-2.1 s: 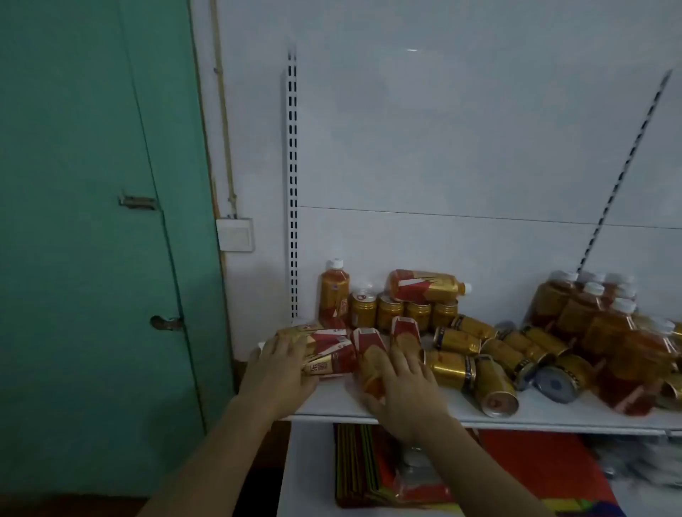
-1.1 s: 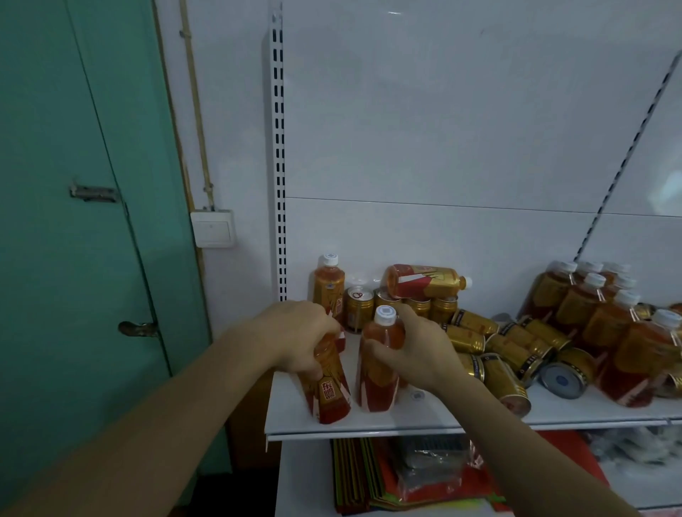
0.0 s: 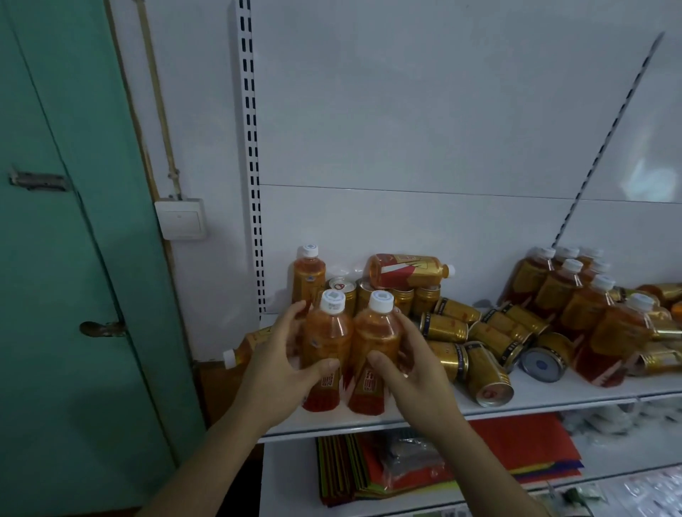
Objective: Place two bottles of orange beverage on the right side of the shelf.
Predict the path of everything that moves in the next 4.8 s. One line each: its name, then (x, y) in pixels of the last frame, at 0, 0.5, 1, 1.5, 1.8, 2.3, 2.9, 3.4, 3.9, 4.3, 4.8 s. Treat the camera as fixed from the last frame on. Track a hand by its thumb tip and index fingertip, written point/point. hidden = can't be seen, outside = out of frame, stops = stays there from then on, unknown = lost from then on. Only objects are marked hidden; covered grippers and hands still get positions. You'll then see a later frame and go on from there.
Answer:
orange drink bottle with white cap: (326, 354) (553, 407) outside outside outside outside outside outside outside hidden hidden
orange drink bottle with white cap: (374, 354) (628, 434) outside outside outside outside outside outside outside hidden hidden
left hand: (339, 365)/(314, 306) (584, 415)/(542, 336) outside outside outside outside outside outside outside outside/(618, 461) (449, 421)/(390, 389)
right hand: (371, 358)/(389, 312) (649, 439)/(667, 379) outside outside outside outside outside outside outside outside/(628, 408) (460, 414)/(434, 361)

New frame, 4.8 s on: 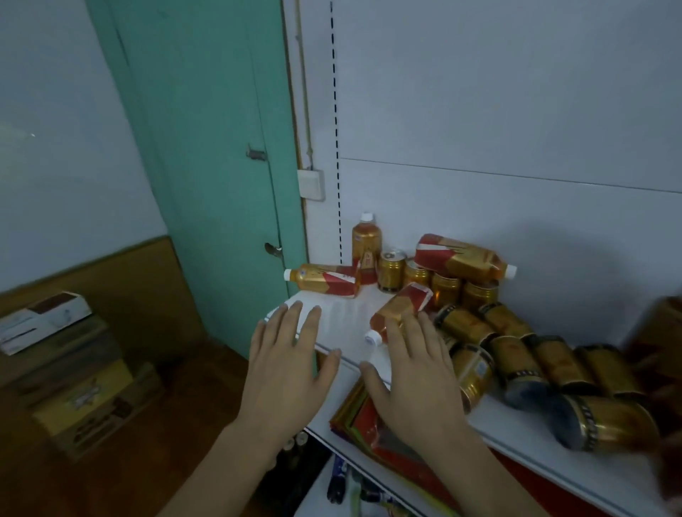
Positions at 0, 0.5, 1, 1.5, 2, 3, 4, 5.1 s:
orange drink bottle with white cap: (400, 311) (400, 311) (397, 311) (375, 298) (363, 289) (343, 294) hidden hidden
left hand: (337, 351)/(317, 310) (303, 285)/(300, 262) (322, 291)/(327, 268) (315, 277)/(340, 256) (348, 281)/(367, 243) (328, 287)/(334, 255) unknown
right hand: (365, 363)/(389, 325) (327, 307)/(361, 284) (362, 342)/(401, 316) (367, 321)/(384, 292) (371, 263)/(388, 256) (340, 296)/(384, 271) unknown

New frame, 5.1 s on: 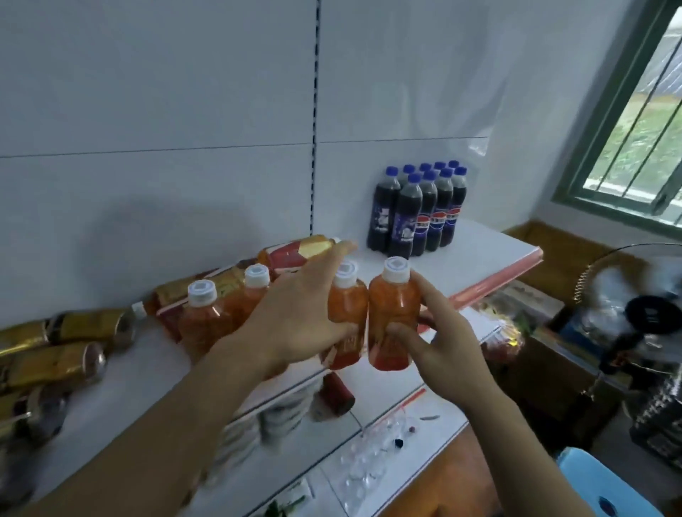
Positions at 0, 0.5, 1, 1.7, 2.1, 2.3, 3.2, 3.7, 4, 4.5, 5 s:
orange drink bottle with white cap: (345, 317) (314, 307) (304, 308) (283, 313) stops
orange drink bottle with white cap: (393, 316) (352, 291) (339, 289) (319, 295) stops
left hand: (365, 330)/(356, 244) (325, 309)/(313, 256) (312, 309)/(296, 250) (285, 285)/(247, 230) outside unknown
right hand: (391, 324)/(406, 274) (351, 300)/(348, 260) (337, 297)/(337, 253) (302, 303)/(310, 254) outside outside unknown

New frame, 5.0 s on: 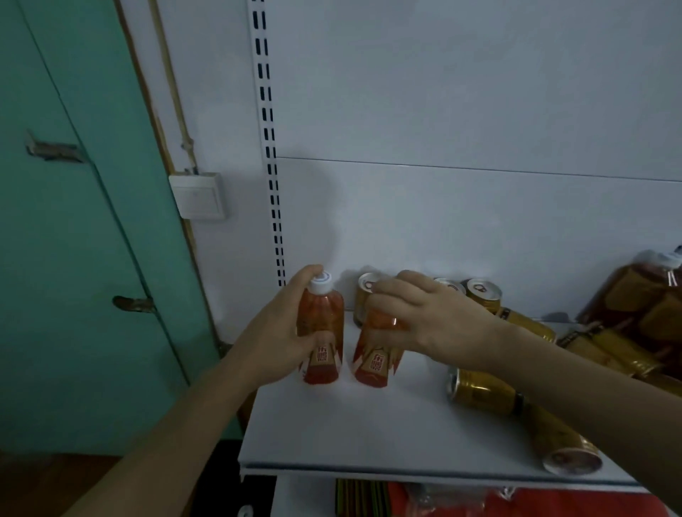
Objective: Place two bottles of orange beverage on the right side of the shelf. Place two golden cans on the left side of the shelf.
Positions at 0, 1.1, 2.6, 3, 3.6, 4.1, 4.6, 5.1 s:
orange drink bottle with white cap: (321, 330) (351, 350) outside outside outside outside stops
orange drink bottle with white cap: (380, 339) (407, 353) outside outside outside outside outside outside
left hand: (333, 337)/(324, 270) (364, 363)/(329, 300) outside outside outside outside outside outside
right hand: (402, 330)/(370, 330) (399, 358)/(436, 308) outside outside outside outside outside outside

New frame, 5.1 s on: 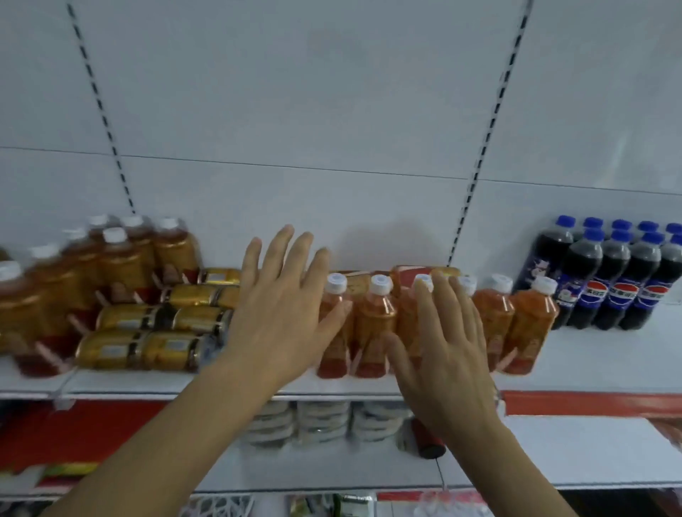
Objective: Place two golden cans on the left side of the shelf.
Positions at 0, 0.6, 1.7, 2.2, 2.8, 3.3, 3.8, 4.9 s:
golden can: (110, 350) (110, 350) (137, 353) (112, 341) (128, 346) outside outside outside
golden can: (176, 351) hidden (186, 355) (205, 342) (190, 350) outside outside outside
left hand: (345, 299)/(318, 258) outside (125, 376)/(146, 327) (128, 351)/(141, 295) (146, 363)/(138, 326) outside outside outside
right hand: (393, 334)/(423, 287) (13, 372)/(64, 308) (181, 381)/(213, 338) (192, 362)/(232, 318) (170, 374)/(210, 329) outside outside outside

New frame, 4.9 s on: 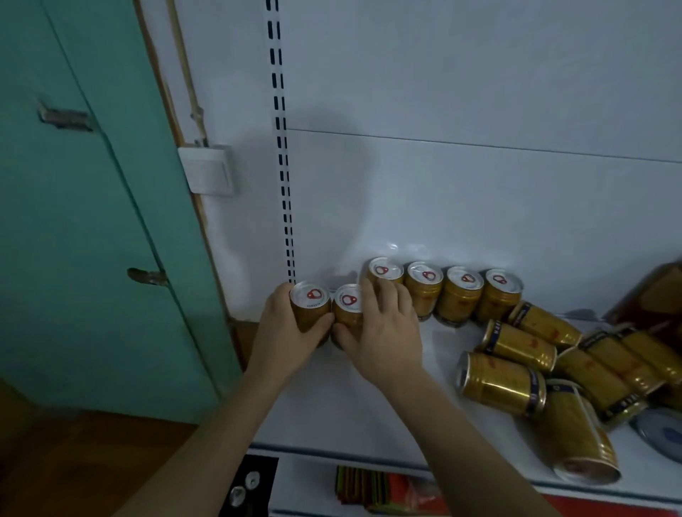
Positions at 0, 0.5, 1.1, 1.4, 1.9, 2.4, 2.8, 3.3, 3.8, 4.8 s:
left hand: (332, 319)/(301, 291) (429, 351)/(406, 298) outside outside outside outside outside outside outside outside
right hand: (335, 326)/(369, 280) (424, 360)/(458, 323) outside outside outside outside outside outside outside outside/(598, 484)

